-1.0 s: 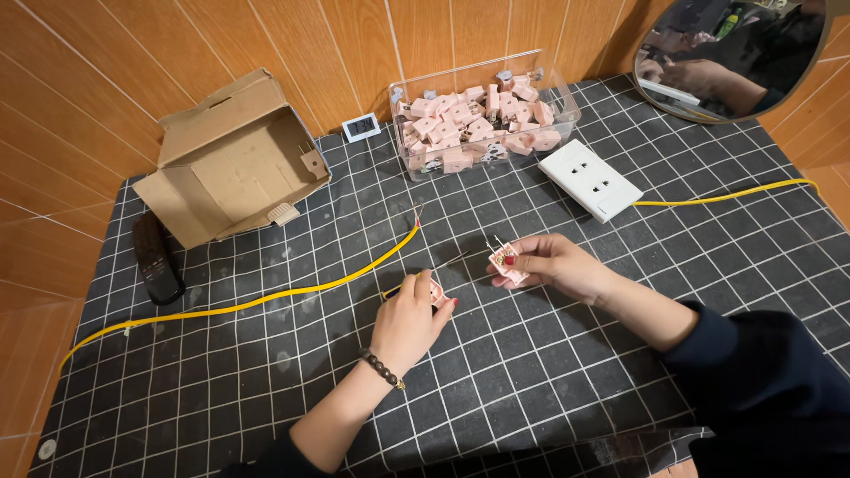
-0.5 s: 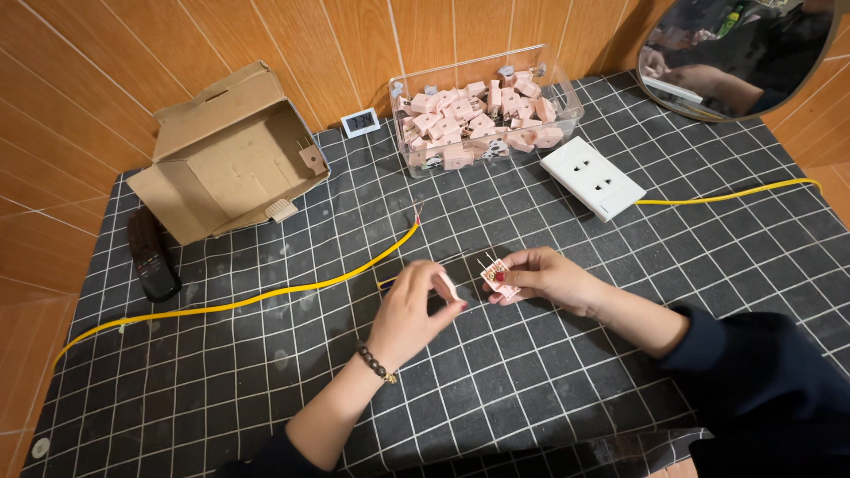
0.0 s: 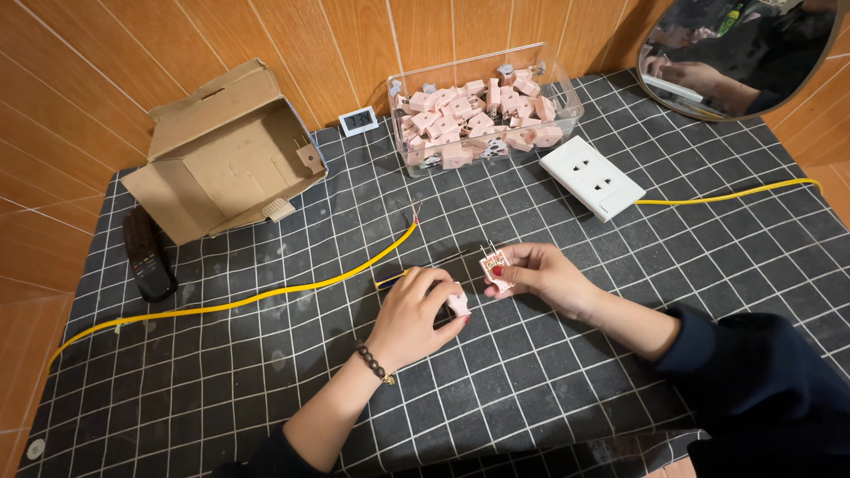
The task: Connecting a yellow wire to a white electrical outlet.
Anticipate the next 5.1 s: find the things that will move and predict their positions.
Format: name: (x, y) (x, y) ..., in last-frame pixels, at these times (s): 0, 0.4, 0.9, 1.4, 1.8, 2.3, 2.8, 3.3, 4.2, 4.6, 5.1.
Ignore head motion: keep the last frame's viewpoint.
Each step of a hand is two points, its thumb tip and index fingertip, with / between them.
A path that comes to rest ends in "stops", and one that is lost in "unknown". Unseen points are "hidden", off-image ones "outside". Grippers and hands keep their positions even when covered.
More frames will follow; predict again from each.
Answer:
pink plug body with metal prongs: (497, 271) (489, 290) (482, 300) (480, 300) (479, 299) (534, 227) (550, 236) (535, 229) (512, 254) (511, 264) (510, 267)
pink plug cover: (458, 304) (466, 298) (475, 302) (476, 300) (476, 299) (533, 223) (551, 232) (536, 226) (513, 251) (511, 262) (510, 264)
left hand: (462, 313)/(458, 295) (469, 317)/(468, 307) (481, 320)/(477, 297) (484, 318)/(476, 294) (483, 316)/(478, 293) (480, 316)/(479, 283) (476, 312)/(478, 290) (472, 310)/(478, 296) (480, 325)/(483, 291) (445, 294)/(453, 282) (443, 287)/(445, 285)
right hand: (491, 272)/(483, 266) (489, 281)/(476, 277) (483, 291)/(467, 284) (486, 288)/(467, 281) (487, 286)/(467, 282) (527, 222)/(516, 224) (538, 227)/(532, 239) (530, 220)/(518, 229) (509, 239)/(493, 249) (502, 252)/(489, 259) (497, 257)/(490, 265)

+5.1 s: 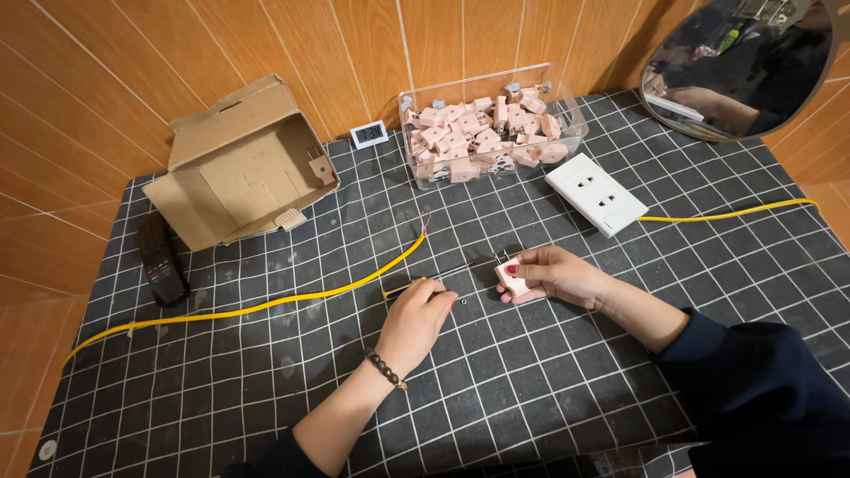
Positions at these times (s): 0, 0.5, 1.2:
pink plug body with metal prongs: (517, 280) (510, 285) (467, 289)
pink plug cover: (517, 278) (510, 283) (467, 286)
right hand: (504, 270)/(497, 278) (503, 273)/(494, 282) (462, 307)/(456, 280)

